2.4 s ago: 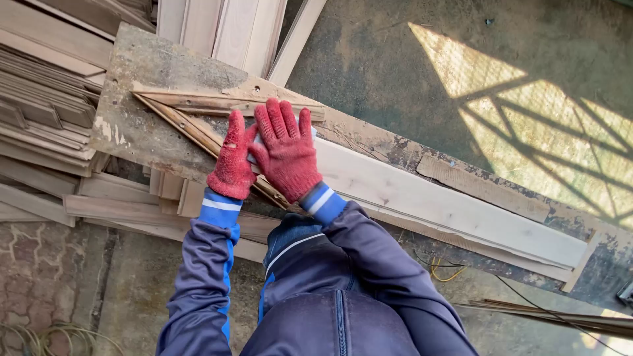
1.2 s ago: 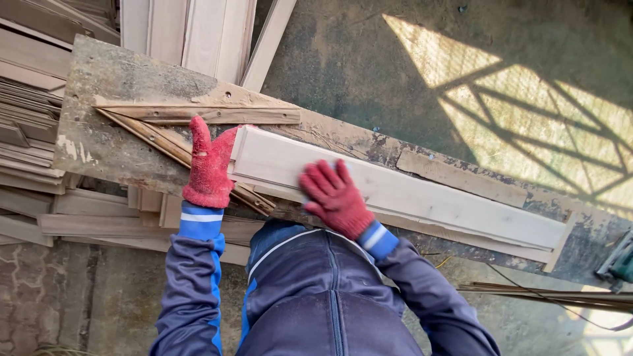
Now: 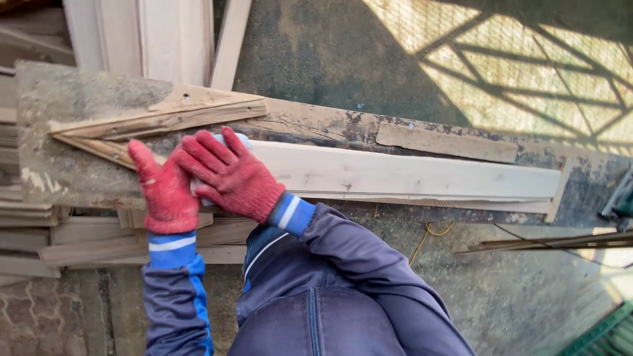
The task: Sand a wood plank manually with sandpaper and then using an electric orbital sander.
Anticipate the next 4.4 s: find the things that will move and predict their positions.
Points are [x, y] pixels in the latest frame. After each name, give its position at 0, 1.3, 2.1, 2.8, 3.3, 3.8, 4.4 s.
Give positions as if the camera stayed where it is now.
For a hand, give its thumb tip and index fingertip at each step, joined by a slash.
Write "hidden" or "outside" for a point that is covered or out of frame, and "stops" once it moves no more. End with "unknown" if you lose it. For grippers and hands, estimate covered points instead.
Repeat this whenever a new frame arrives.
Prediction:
light blue sandpaper piece: [235, 140] hidden hidden [433, 186] [406, 181] [396, 177] [450, 176]
long pale wood plank: [371, 174] [379, 189] [389, 183] [391, 187] [385, 188] [389, 188] [391, 188]
left hand: [138, 154]/[171, 135] [167, 168]/[169, 171] [240, 162]/[216, 139] [242, 164]/[220, 144] [241, 166]/[222, 144] [240, 164]/[227, 143] [246, 165]/[232, 145]
right hand: [192, 194]/[179, 152] [343, 193]/[354, 166] [315, 194]/[317, 165] [430, 179]/[443, 161] [398, 191]/[409, 169] [383, 187]/[400, 163] [432, 185]/[454, 168]

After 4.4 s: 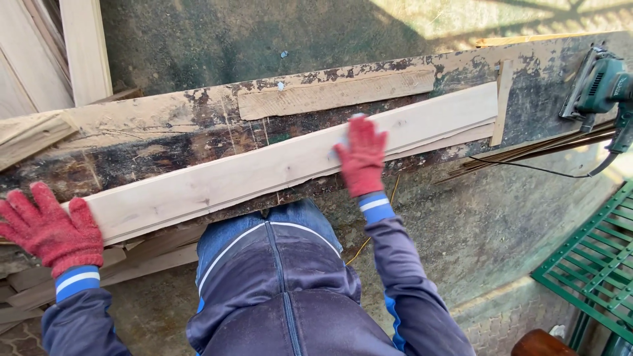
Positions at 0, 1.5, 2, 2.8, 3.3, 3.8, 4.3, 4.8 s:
light blue sandpaper piece: [354, 131] [247, 166] [39, 240] [80, 237] [103, 235] [158, 204] [67, 220] [310, 127]
long pale wood plank: [295, 160] [247, 174] [212, 189] [195, 196] [188, 199] [211, 187] [240, 174] [265, 167]
left hand: [78, 197]/[38, 182] [98, 240]/[35, 228] [92, 249]/[40, 229] [87, 248]/[50, 225] [71, 249]/[47, 224] [73, 249]/[46, 223] [75, 248]/[44, 222] [78, 224]/[32, 204]
right hand: [337, 146]/[355, 119] [243, 195]/[237, 161] [57, 268]/[14, 245] [121, 256]/[94, 246] [117, 258]/[94, 248] [162, 239]/[148, 217] [79, 244]/[51, 216] [295, 154]/[306, 127]

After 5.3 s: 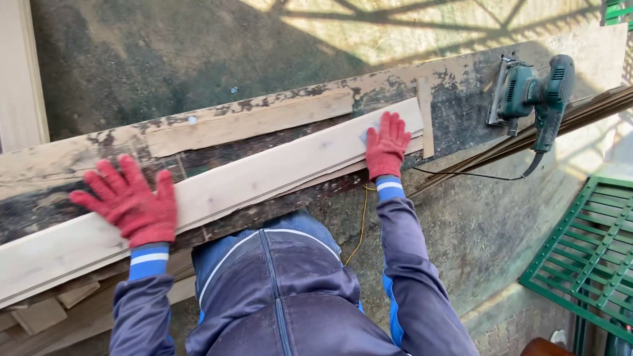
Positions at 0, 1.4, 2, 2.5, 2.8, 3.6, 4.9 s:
light blue sandpaper piece: [370, 134] [379, 137] [381, 128] [346, 153] [394, 129] [379, 118] [360, 133]
long pale wood plank: [206, 196] [232, 185] stops
left hand: [168, 169]/[122, 150] [224, 155]/[182, 140] stops
right hand: [364, 133]/[380, 113] [382, 139]/[391, 117] [384, 128]/[401, 109] [359, 147]/[374, 124] [400, 126]/[412, 111] [377, 117]/[397, 96] [363, 132]/[378, 107]

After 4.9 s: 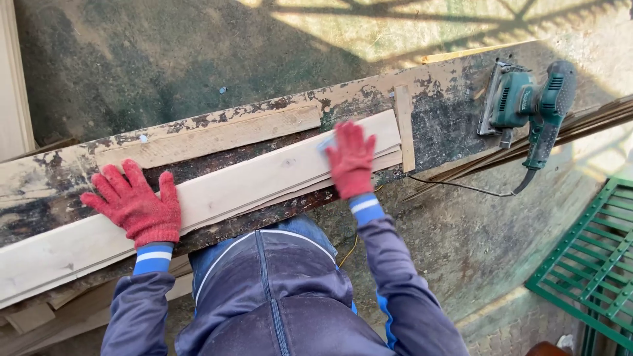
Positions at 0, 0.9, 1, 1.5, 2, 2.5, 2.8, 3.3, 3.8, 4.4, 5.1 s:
light blue sandpaper piece: [330, 146] [325, 148] [270, 161] [299, 150] [367, 128] [347, 156] [316, 152] [335, 162] stops
long pale wood plank: [173, 206] [176, 207] [178, 206] [174, 208] [169, 208] [172, 207] [172, 208] [174, 212] [91, 293] stops
left hand: [168, 176]/[125, 159] [168, 175]/[125, 157] [167, 176]/[124, 159] [165, 175]/[123, 157] [165, 176]/[121, 158] [166, 175]/[123, 157] [166, 174]/[123, 155] [172, 177]/[139, 162] [321, 272]/[314, 251] [276, 286]/[262, 288] [278, 280]/[272, 280]
right hand: [329, 148]/[344, 122] [321, 151]/[340, 129] [271, 171]/[282, 143] [293, 156]/[310, 130] [358, 132]/[379, 114] [335, 168]/[344, 136] [284, 187]/[280, 160] [396, 203]/[356, 173] [319, 244]/[302, 208] [277, 269]/[287, 230] [275, 274]/[272, 240]

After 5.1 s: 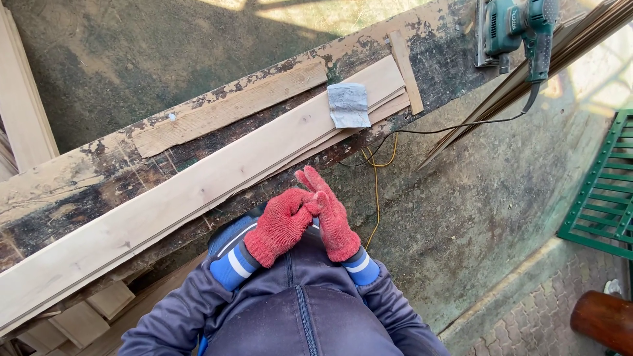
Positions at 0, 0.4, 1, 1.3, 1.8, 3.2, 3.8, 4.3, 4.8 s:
light blue sandpaper piece: [348, 105] [348, 105] [348, 105] [303, 116] [326, 109] [334, 97] [289, 135] [316, 111] [352, 104]
long pale wood plank: [168, 203] [168, 203] [168, 203] [225, 154] [229, 150] [215, 160] [216, 160] [225, 156] [224, 159]
left hand: [323, 203]/[317, 207] [312, 204]/[308, 209] [254, 155]/[233, 135] [243, 133]/[213, 120] stops
right hand: [319, 195]/[309, 170] [317, 195]/[309, 168] [360, 124]/[367, 109] [296, 143]/[301, 111] [324, 133]/[327, 101] [328, 126]/[328, 97] [297, 161]/[288, 131] [316, 137]/[313, 107] [349, 126]/[351, 102]

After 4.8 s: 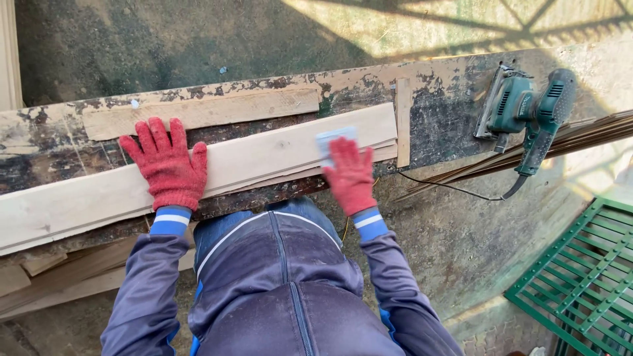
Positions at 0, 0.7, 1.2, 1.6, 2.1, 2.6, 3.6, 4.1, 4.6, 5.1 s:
light blue sandpaper piece: [336, 143] [381, 129] [287, 141] [169, 177] [147, 195] [147, 195] [252, 139] [334, 133] [336, 132] [352, 119]
long pale wood plank: [170, 178] [168, 182] [97, 206] [83, 210] [60, 215] [60, 215] [113, 190] [134, 186] [158, 175] [158, 174]
left hand: [206, 145]/[176, 122] [206, 148]/[176, 125] [122, 184]/[72, 168] [117, 193]/[73, 182] [208, 206]/[210, 206] [213, 224]/[208, 230] [111, 184]/[63, 165] [111, 185]/[61, 167] [206, 149]/[167, 124] [207, 152]/[169, 126]
right hand: [326, 164]/[337, 139] [361, 142]/[379, 124] [282, 163]/[282, 137] [183, 203]/[178, 173] [186, 198]/[172, 179] [189, 195]/[190, 162] [249, 178]/[249, 146] [321, 162]/[327, 134] [325, 167]/[327, 138] [336, 152]/[341, 125]

